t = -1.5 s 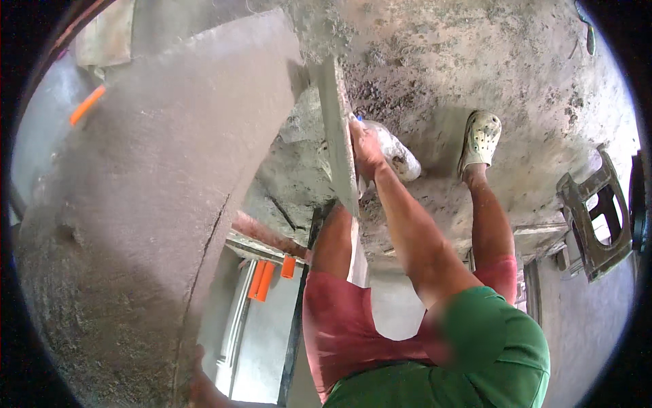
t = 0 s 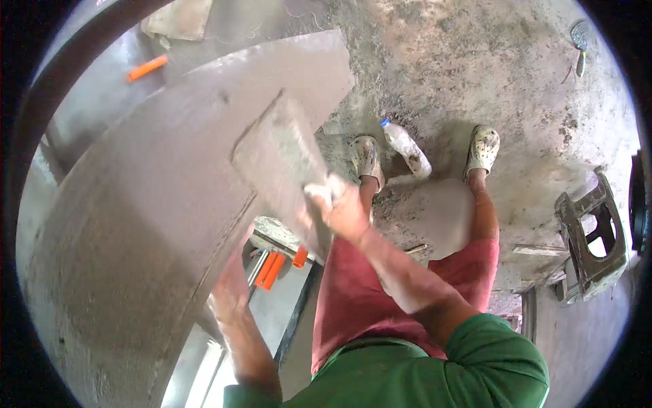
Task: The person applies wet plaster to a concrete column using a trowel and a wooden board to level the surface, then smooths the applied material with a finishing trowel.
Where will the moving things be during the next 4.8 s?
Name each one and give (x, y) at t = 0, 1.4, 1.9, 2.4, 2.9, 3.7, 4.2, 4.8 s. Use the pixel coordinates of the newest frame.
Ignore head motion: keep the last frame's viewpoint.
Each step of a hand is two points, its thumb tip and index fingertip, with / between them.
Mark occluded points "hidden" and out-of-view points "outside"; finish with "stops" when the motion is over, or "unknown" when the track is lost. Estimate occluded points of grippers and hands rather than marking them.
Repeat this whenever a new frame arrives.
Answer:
rectangular plastering trowel: (283, 171) (486, 177) (490, 166) (463, 165) (419, 174) (349, 174) (285, 233) (281, 249)
long wooden leveling board: (219, 257) (225, 200) (225, 200) (225, 200) (225, 200) (202, 217) (207, 210) (206, 224)
left hand: (227, 241)/(216, 219) (373, 115)/(352, 101) (362, 94)/(340, 91) (365, 102)/(363, 100) (394, 192)/(383, 166) (190, 320)/(200, 285) (184, 326)/(199, 285) (163, 322)/(188, 264)
right hand: (314, 195)/(311, 185) (499, 179)/(487, 174) (499, 169)/(492, 166) (476, 162)/(464, 158) (488, 137)/(489, 129) (366, 160)/(352, 162) (315, 241)/(318, 234) (300, 252)/(306, 245)

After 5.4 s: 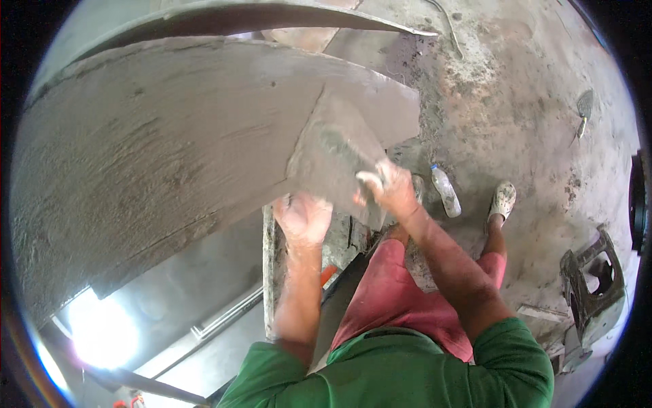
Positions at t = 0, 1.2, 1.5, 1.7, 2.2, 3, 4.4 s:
rectangular plastering trowel: (336, 158) (357, 180) (354, 187) (352, 192) (371, 156) (313, 112) (363, 213)
long wooden leveling board: (244, 208) (276, 143) (273, 147) (271, 151) (273, 170) (317, 110) (262, 169)
left hand: (279, 186)/(300, 161) (287, 180)/(305, 155) (298, 181)/(310, 160) (292, 181)/(302, 162) (268, 195)/(301, 153) (272, 187)/(292, 162) (263, 200)/(277, 168)
right hand: (366, 184)/(368, 176) (388, 201)/(397, 189) (382, 210)/(397, 198) (375, 210)/(394, 204) (396, 166)/(403, 155) (333, 130)/(338, 117) (373, 210)/(377, 211)

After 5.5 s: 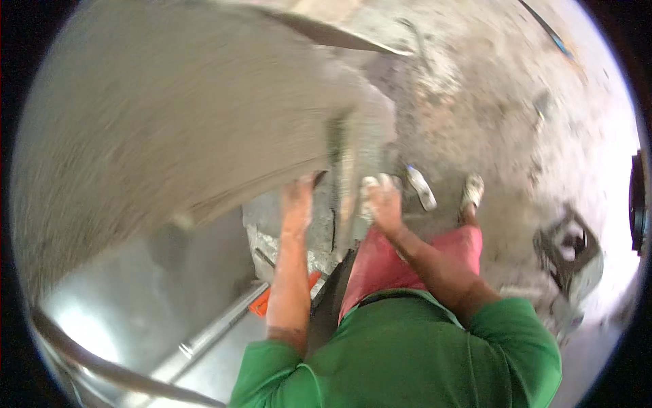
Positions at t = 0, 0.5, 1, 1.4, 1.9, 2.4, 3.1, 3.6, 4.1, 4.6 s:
rectangular plastering trowel: (354, 178) (364, 182) (355, 160) (285, 144) (276, 141) (329, 172) (351, 159) (380, 193) (354, 173) (355, 183)
long wooden leveling board: (255, 191) (278, 141) (263, 154) (220, 167) (217, 167) (249, 183) (257, 187) (293, 177) (301, 175) (307, 180)
left hand: (312, 171)/(310, 163) (306, 159)/(301, 150) (298, 161)/(296, 148) (293, 162)/(287, 156) (295, 167)/(292, 158) (296, 168)/(291, 154) (301, 172)/(293, 161) (311, 177)/(313, 150) (312, 176)/(319, 151) (286, 173)/(313, 155)
right hand: (366, 185)/(371, 185) (370, 190)/(371, 195) (359, 156)/(363, 153) (315, 175)/(324, 156) (309, 168)/(317, 146) (344, 191)/(350, 177) (364, 150)/(367, 152) (396, 189)/(388, 196) (368, 175)/(369, 177) (370, 178)/(369, 183)

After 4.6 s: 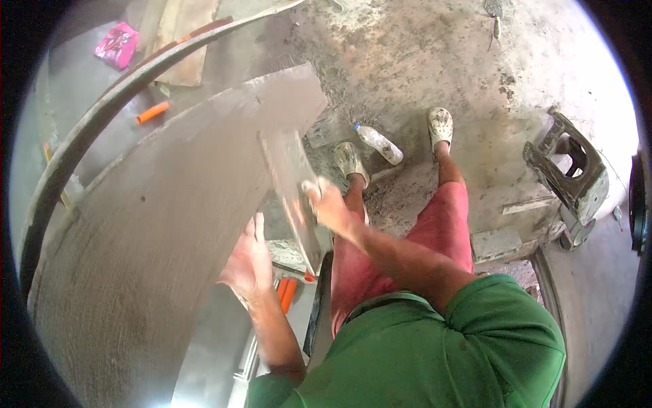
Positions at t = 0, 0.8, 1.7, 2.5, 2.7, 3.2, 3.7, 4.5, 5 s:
rectangular plastering trowel: (293, 199) (321, 132) (333, 145) (320, 130) (327, 123) (324, 126) (293, 169) (330, 130) (454, 128)
long wooden leveling board: (226, 255) (260, 196) (264, 192) (268, 193) (266, 196) (263, 203) (251, 220) (265, 211) (229, 263)
left hand: (198, 271)/(221, 212) (252, 222)/(250, 218) (243, 229)/(244, 208) (248, 238)/(243, 246) (245, 243)/(237, 251) (238, 251)/(222, 256) (201, 251)/(219, 219) (207, 271)/(216, 252) (221, 244)/(225, 223)
right hand: (308, 187)/(310, 189) (325, 124)/(327, 128) (340, 131)/(337, 139) (328, 124)/(326, 132) (333, 112)/(332, 120) (329, 119)/(330, 127) (309, 171)/(312, 172) (337, 123)/(335, 130) (467, 119)/(457, 121)

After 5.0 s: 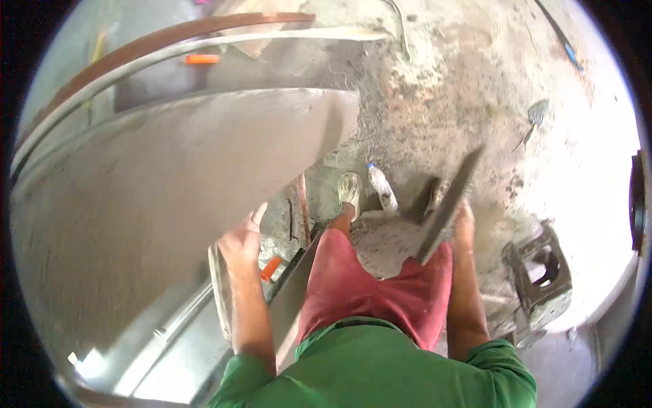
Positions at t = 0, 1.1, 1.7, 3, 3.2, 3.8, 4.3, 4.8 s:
rectangular plastering trowel: (450, 204) (505, 315) (505, 318) (597, 219) (583, 170) (576, 92) (602, 131) hidden
long wooden leveling board: (219, 230) (194, 207) (163, 286) (292, 345) (311, 350) (389, 352) (541, 239) (554, 193)
left hand: (221, 210)/(230, 194) (229, 213)/(195, 202) (220, 310)/(190, 287) (305, 344)/(305, 337) (327, 346)/(328, 341) (424, 350)/(408, 339) (518, 259)/(492, 256) (542, 187)/(491, 165)
right hand: (464, 201)/(455, 199) (513, 318)/(506, 320) (516, 320)/(511, 323) (598, 211)/(600, 204) (583, 159)/(582, 147) (571, 96)/(553, 75) unknown

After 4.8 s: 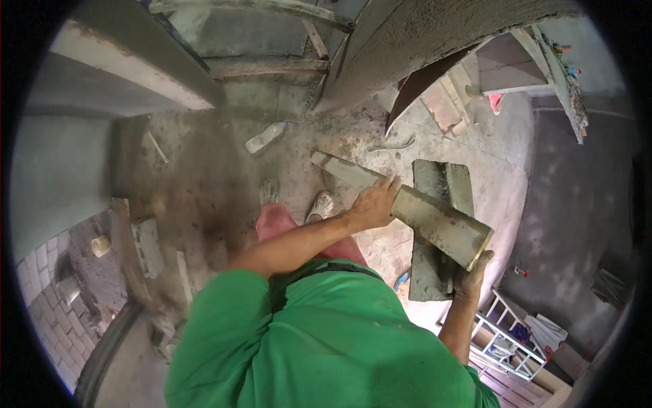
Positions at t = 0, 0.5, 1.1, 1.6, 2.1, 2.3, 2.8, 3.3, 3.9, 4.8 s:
rectangular plastering trowel: (440, 230) (461, 216) (484, 202) (466, 234) (477, 197) (476, 189) (473, 188) stops
long wooden leveling board: (407, 204) (407, 206) (406, 186) (424, 139) (427, 103) (423, 89) (418, 78) (414, 76) (414, 71) (414, 65)
left hand: (393, 209)/(400, 176) (363, 192)/(358, 196) (350, 147)/(361, 149) (358, 116)/(375, 118) (352, 100)/(363, 97) (349, 91)/(358, 89) (345, 86)/(354, 85) (340, 83)/(349, 82) unknown
right hand: (489, 250)/(464, 233) (490, 249)/(473, 237) (509, 219)/(511, 193) (473, 233)/(474, 225) (483, 195)/(483, 193) (484, 188)/(483, 186) (481, 187)/(480, 183) (478, 185)/(477, 181) stops

